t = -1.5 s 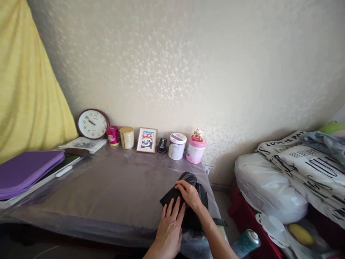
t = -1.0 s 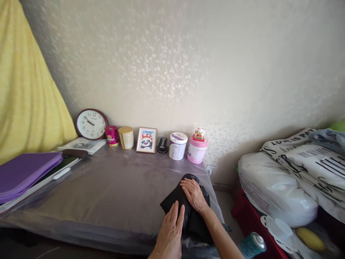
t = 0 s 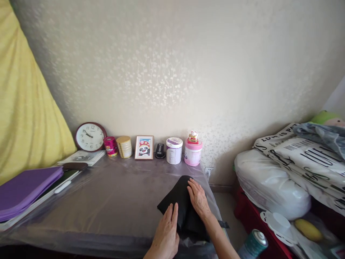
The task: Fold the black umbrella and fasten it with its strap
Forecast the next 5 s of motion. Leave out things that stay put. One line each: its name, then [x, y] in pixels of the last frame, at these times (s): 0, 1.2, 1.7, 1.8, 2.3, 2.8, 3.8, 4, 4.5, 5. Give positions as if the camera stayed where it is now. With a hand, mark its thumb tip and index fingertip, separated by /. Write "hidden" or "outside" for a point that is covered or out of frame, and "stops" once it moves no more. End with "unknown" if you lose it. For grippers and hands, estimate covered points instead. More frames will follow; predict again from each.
black folding umbrella: [184, 206] [195, 200] [190, 204] [188, 204] [193, 210] [193, 211] [188, 208] [187, 207] [185, 206] [186, 209]
left hand: [172, 238]/[176, 205] [170, 221]/[171, 192] [174, 226]/[167, 198] [175, 227]/[167, 199] [173, 235]/[171, 204] [174, 236]/[173, 204] [170, 231]/[169, 214] [179, 234]/[184, 213] [170, 230]/[182, 208] [169, 237]/[179, 208]

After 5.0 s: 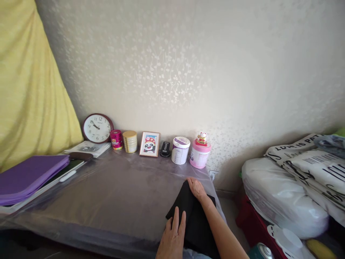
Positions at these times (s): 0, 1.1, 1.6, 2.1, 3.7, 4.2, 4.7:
left hand: [171, 243]/[184, 213] [168, 251]/[182, 214] [178, 248]/[181, 213] [175, 239]/[175, 215] [174, 243]/[181, 214] [175, 242]/[181, 213] [177, 245]/[180, 212]

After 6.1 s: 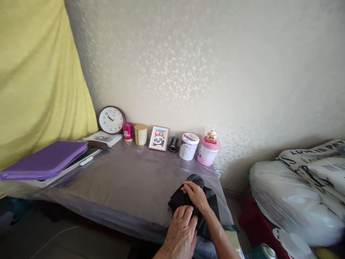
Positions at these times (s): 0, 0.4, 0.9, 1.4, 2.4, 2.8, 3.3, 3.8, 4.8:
left hand: [194, 231]/[198, 218] [189, 233]/[194, 209] [182, 229]/[194, 208] [184, 231]/[190, 204] [182, 230]/[187, 205] [181, 228]/[187, 204] [181, 225]/[184, 200] [181, 225]/[184, 201] [182, 227]/[184, 208]
right hand: [186, 185]/[182, 184] [187, 194]/[181, 193] [193, 188]/[189, 183] [199, 175]/[196, 175] [194, 189]/[189, 185] [222, 198]/[218, 198] [216, 199]/[214, 200] [215, 199]/[212, 204] [194, 180]/[195, 178]

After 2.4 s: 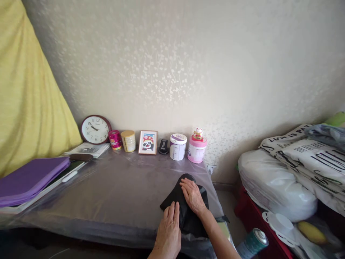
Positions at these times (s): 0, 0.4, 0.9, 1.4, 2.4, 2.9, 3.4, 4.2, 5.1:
left hand: [174, 229]/[178, 204] [173, 228]/[178, 203] [172, 225]/[174, 200] [173, 224]/[174, 201] [174, 226]/[175, 207] [176, 223]/[179, 217] [172, 238]/[179, 205] [168, 225]/[175, 203] [171, 220]/[168, 192]
right hand: [183, 187]/[179, 184] [211, 191]/[208, 192] [205, 193]/[204, 194] [203, 193]/[202, 198] [183, 178]/[185, 176] [176, 181]/[176, 178] [174, 194]/[169, 193] [182, 171]/[179, 174] [213, 189]/[209, 187]

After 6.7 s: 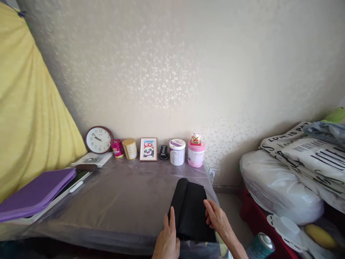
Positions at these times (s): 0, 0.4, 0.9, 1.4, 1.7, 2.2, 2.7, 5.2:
black folding umbrella: [190, 210] [190, 209] [187, 207] [185, 208] [183, 206] [184, 207] [185, 208] [181, 207]
left hand: [171, 240]/[172, 208] [172, 240]/[172, 208] [172, 241]/[171, 209] [170, 234]/[168, 214] [175, 235]/[177, 209] [170, 237]/[176, 212] [169, 234]/[174, 212] [169, 233]/[169, 215]
right hand: [205, 201]/[202, 205] [198, 199]/[199, 200] [176, 184]/[176, 182] [172, 188]/[171, 186] [170, 190]/[167, 192] [172, 202]/[167, 203] [177, 183]/[175, 188] unknown

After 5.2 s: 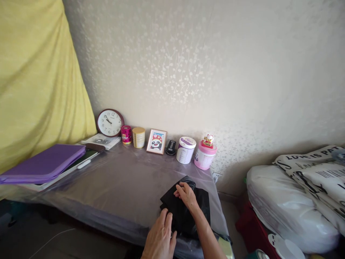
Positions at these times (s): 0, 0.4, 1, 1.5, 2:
left hand: [171, 231]/[172, 214] [171, 239]/[181, 208] [171, 236]/[178, 208] stops

